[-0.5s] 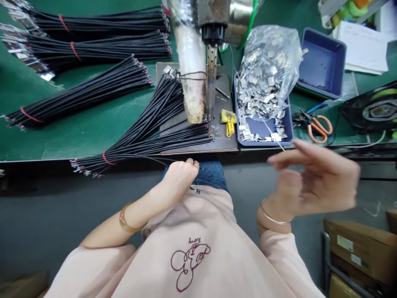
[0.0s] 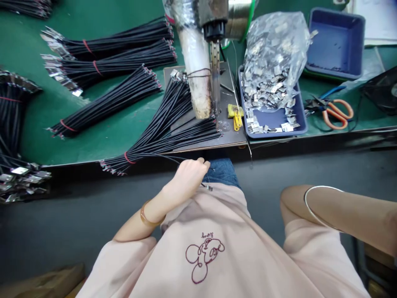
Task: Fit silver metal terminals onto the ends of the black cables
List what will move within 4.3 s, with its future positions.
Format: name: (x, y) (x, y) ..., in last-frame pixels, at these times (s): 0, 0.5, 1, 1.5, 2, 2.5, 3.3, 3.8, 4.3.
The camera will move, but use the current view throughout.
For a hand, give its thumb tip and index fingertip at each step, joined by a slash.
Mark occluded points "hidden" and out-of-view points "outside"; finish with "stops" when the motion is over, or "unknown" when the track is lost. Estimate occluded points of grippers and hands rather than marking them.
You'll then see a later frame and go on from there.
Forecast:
silver metal terminal: hidden hidden hidden hidden (257, 130) (275, 125) (234, 134) (235, 136) (224, 138)
silver metal terminal: (209, 188) (215, 187) (222, 187) (219, 181) (216, 174) hidden hidden hidden hidden
thin solder wire: (246, 139) (246, 139) (246, 139) (246, 139) (246, 139) (240, 137) (228, 132) (237, 120) (230, 122)
left hand: (204, 169)/(205, 170) (197, 170)/(206, 170) (207, 165)/(212, 174) (213, 147)/(211, 147) (217, 147)/(213, 144) (223, 162)/(225, 169) (217, 144)/(216, 145) (221, 146)/(219, 148) (219, 148)/(218, 151)

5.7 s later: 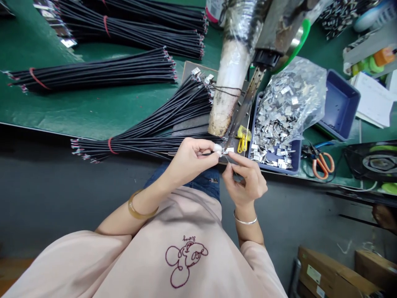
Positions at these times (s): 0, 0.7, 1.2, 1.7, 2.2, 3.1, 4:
silver metal terminal: (228, 151) (226, 150) (226, 155) (228, 151) (228, 164) (225, 165) (227, 151)
thin solder wire: (228, 160) (227, 157) hidden hidden hidden (245, 157) (242, 139)
left hand: (222, 157)/(223, 160) (221, 156)/(220, 160) (221, 158)/(219, 165) (219, 155)/(222, 158) (221, 166)/(225, 169) (219, 166)/(214, 173) (222, 155)/(218, 160)
right hand: (226, 164)/(228, 170) (226, 162)/(227, 165) (231, 161)/(231, 162) (228, 158)/(227, 159) (232, 160)/(234, 163) (256, 170)/(258, 165) (228, 161)/(229, 164)

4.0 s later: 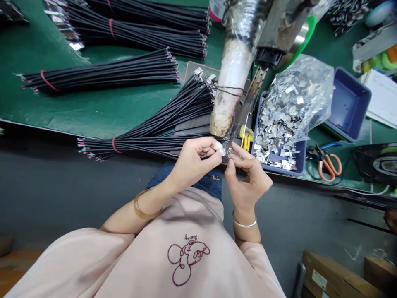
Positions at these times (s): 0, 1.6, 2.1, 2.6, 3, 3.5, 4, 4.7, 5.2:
black cable: hidden hidden (147, 146) (143, 157) (143, 154) (149, 152) (151, 152) (148, 152) (146, 150)
silver metal terminal: (228, 151) (218, 170) (215, 171) hidden hidden hidden hidden hidden hidden
silver metal terminal: hidden hidden hidden (281, 152) (290, 152) (242, 165) (230, 162) (235, 158) (226, 154)
thin solder wire: (244, 139) hidden (273, 131) hidden hidden hidden hidden hidden (228, 163)
left hand: (223, 155)/(219, 160) (213, 177)/(214, 177) (213, 151)/(213, 156) (211, 202)/(212, 214) (218, 166)/(218, 162) (222, 166)/(220, 166) (224, 168)/(222, 172) (221, 165)/(220, 169) (221, 157)/(222, 164)

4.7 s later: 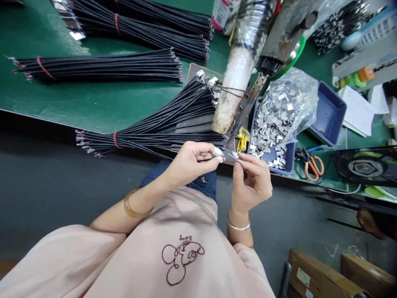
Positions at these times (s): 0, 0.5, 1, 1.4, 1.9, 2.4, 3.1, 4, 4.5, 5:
silver metal terminal: (235, 155) (226, 151) (228, 148) (229, 147) (229, 148) (229, 149) (229, 148) (230, 149) (228, 152) (226, 161)
thin solder wire: hidden (227, 159) (231, 160) (235, 160) (234, 160) (235, 159) hidden (235, 163) (235, 157) (232, 151)
left hand: (222, 161)/(220, 164) (222, 153)/(222, 160) (223, 152)/(222, 157) (223, 152)/(221, 156) (221, 153)/(222, 155) (221, 152)/(221, 157) (222, 152)/(219, 158) (221, 153)/(219, 158) (220, 155)/(219, 161) (219, 165)/(217, 173)
right hand: (234, 164)/(235, 163) (228, 164)/(229, 166) (231, 160)/(232, 163) (230, 160)/(229, 161) (229, 158)/(230, 159) (228, 157)/(228, 159) (228, 155)/(229, 156) (230, 156)/(230, 157) (230, 160)/(231, 163) (230, 161)/(231, 163)

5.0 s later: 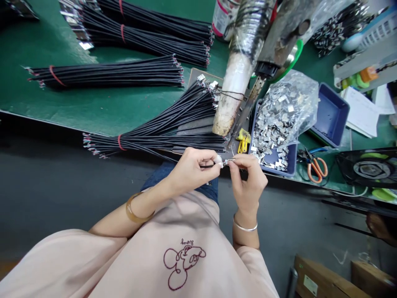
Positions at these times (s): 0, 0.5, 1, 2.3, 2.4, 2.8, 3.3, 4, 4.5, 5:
black cable: hidden hidden hidden hidden hidden (152, 144) (153, 147) (158, 150) stops
silver metal terminal: (226, 162) (229, 155) (229, 149) (230, 164) (226, 171) (213, 169) hidden hidden hidden hidden
silver metal terminal: hidden hidden hidden hidden hidden (263, 150) (281, 146) (237, 153) (252, 155) (226, 156)
thin solder wire: (232, 152) (235, 162) hidden (247, 155) (277, 168) (260, 123) hidden hidden hidden hidden
left hand: (219, 166)/(217, 174) (220, 159)/(220, 166) (222, 152)/(220, 159) (219, 165)/(220, 172) (218, 173)/(219, 179) (212, 152)/(214, 154) (221, 165)/(221, 168) (223, 163)/(220, 164) stops
right hand: (231, 162)/(231, 164) (234, 165)/(235, 165) (229, 158)/(229, 159) (250, 171)/(252, 172) (286, 187)/(294, 187) (270, 151)/(271, 153) (280, 152)/(283, 157) (244, 159)/(240, 160) (256, 159)/(252, 161) (229, 162)/(226, 160)

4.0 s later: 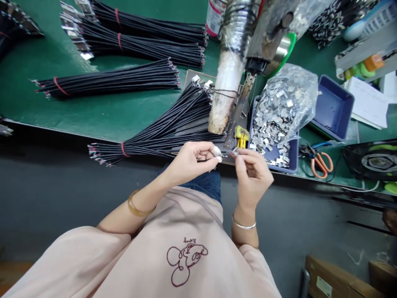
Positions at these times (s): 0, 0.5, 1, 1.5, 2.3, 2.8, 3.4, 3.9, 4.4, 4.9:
silver metal terminal: (235, 151) (250, 153) (224, 155) (222, 154) (223, 152) (227, 147) (227, 147) (226, 149) (227, 154) (224, 163)
left hand: (221, 161)/(218, 162) (221, 161)/(222, 161) (220, 161)/(221, 164) (219, 158)/(217, 163) (218, 154)/(216, 161) (220, 150)/(222, 154) (221, 151)/(223, 154) (220, 152)/(220, 158) (219, 157)/(224, 160) (218, 166)/(215, 171)
right hand: (242, 157)/(238, 158) (254, 157)/(250, 158) (227, 160)/(224, 159) (227, 160)/(224, 160) (223, 165)/(223, 166) (227, 158)/(226, 159) (226, 157)/(226, 155) (226, 156)/(226, 156) (230, 159)/(232, 160) (229, 162)/(229, 164)

